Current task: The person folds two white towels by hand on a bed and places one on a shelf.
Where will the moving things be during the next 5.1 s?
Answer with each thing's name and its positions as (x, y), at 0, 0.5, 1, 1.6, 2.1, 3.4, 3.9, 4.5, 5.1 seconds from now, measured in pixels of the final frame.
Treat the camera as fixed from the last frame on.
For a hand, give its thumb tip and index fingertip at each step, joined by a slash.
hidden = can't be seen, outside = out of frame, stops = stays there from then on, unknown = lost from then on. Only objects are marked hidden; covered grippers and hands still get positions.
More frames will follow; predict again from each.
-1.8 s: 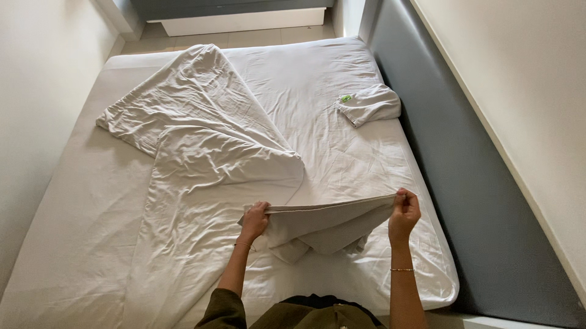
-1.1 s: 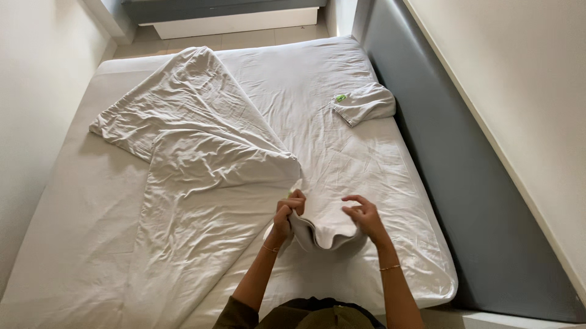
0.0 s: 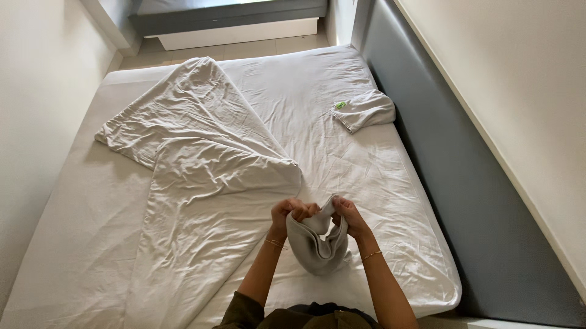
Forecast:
white towel: (320, 241) (315, 228) (319, 237) (323, 233) (317, 238) (318, 240) (322, 241) (336, 230) (338, 227)
left hand: (291, 208)/(289, 216) (279, 202)/(276, 207) (324, 212)/(323, 207) (319, 201)/(322, 205) (320, 208)/(324, 215) (317, 212)/(322, 213) (326, 213)/(330, 210) (299, 231)/(315, 226) (308, 229)/(302, 226)
right hand: (332, 199)/(331, 206) (333, 189)/(336, 190) (322, 199)/(324, 198) (325, 212)/(334, 196) (320, 207)/(326, 198) (322, 209)/(324, 208) (335, 204)/(332, 205) (383, 188)/(379, 196) (393, 191)/(388, 197)

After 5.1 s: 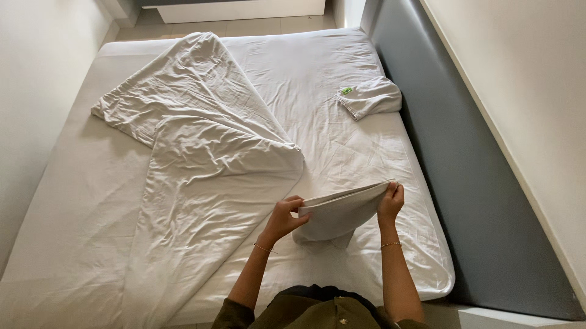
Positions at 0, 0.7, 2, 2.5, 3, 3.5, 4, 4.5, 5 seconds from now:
white towel: (339, 215) (344, 166) (328, 199) (312, 212) (300, 215) (304, 207) (299, 206) (305, 206) (310, 205)
left hand: (310, 215)/(303, 212) (310, 135)/(306, 130) (321, 226)/(322, 219) (308, 210)/(310, 202) (302, 197)/(303, 191) (310, 195)/(309, 188) (300, 181)/(299, 176) (293, 165)/(289, 167) (296, 171)/(291, 175)
right hand: (396, 182)/(390, 187) (401, 138)/(404, 138) (329, 224)/(332, 218) (312, 214)/(317, 208) (318, 213)/(319, 212) (311, 211)/(315, 207) (315, 218)/(317, 216) (332, 233)/(331, 225) (348, 236)/(348, 229)

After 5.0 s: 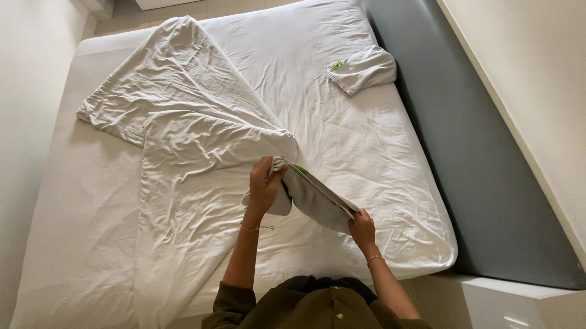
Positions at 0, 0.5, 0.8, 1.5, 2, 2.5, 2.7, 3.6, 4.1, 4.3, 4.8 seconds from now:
white towel: (307, 195) (303, 194) (303, 198) (302, 207) (290, 186) (301, 182) (301, 182) (300, 213) (307, 208) (309, 203) (308, 194)
left hand: (286, 165)/(281, 170) (297, 165)/(296, 167) (302, 175)/(301, 175) (294, 176)/(294, 174) (260, 146)/(255, 154) (299, 144)/(296, 149) (298, 148)/(296, 152) (307, 184)/(305, 184) (305, 175)/(303, 176) (306, 170)/(302, 170) (292, 157)/(288, 157)
right hand: (351, 219)/(350, 212) (329, 242)/(326, 236) (331, 220)/(329, 211) (331, 220)/(325, 206) (353, 238)/(353, 231) (301, 221)/(298, 212) (300, 215)/(305, 197) (311, 211)/(309, 202) (313, 204)/(313, 199) (310, 199)/(312, 194) (333, 194)/(331, 194)

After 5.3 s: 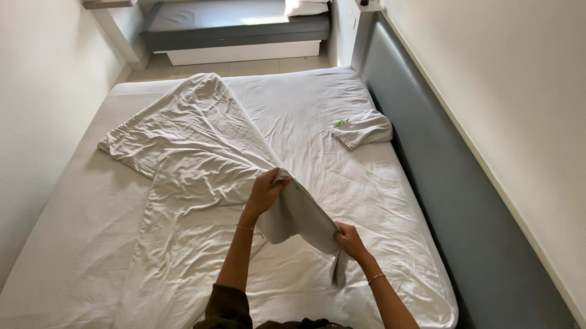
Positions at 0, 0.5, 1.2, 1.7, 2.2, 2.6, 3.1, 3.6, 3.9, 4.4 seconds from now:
white towel: (304, 218) (315, 233) (317, 209) (316, 249) (327, 241) (339, 258) (340, 197) (334, 244) stops
left hand: (288, 179)/(285, 181) (306, 161)/(300, 160) (315, 161)/(309, 158) (302, 174)/(292, 170) (292, 225)/(304, 229) (306, 226)/(312, 237) (314, 178)/(308, 180) (306, 264)/(302, 264) (307, 246)/(294, 249) (304, 245)/(300, 246)
right hand: (338, 236)/(327, 228) (330, 245)/(320, 229) (336, 246)/(333, 226) (316, 229)/(317, 229) (341, 228)/(336, 226) (357, 237)/(354, 235) (374, 200)/(374, 198) (353, 285)/(356, 282) (348, 260)/(356, 263) (357, 264)/(360, 267)

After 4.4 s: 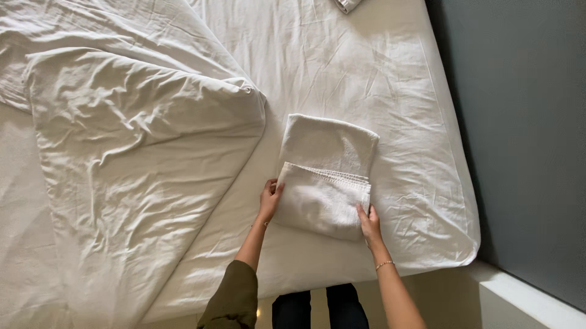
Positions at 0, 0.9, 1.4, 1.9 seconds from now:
white towel: (326, 177) (327, 179) (324, 217) (325, 205)
left hand: (284, 184)/(280, 182) (274, 226)/(292, 203) (280, 253)/(282, 249) (286, 191)/(281, 182)
right hand: (357, 202)/(361, 200) (348, 248)/(342, 216) (361, 264)/(353, 253) (366, 196)/(368, 191)

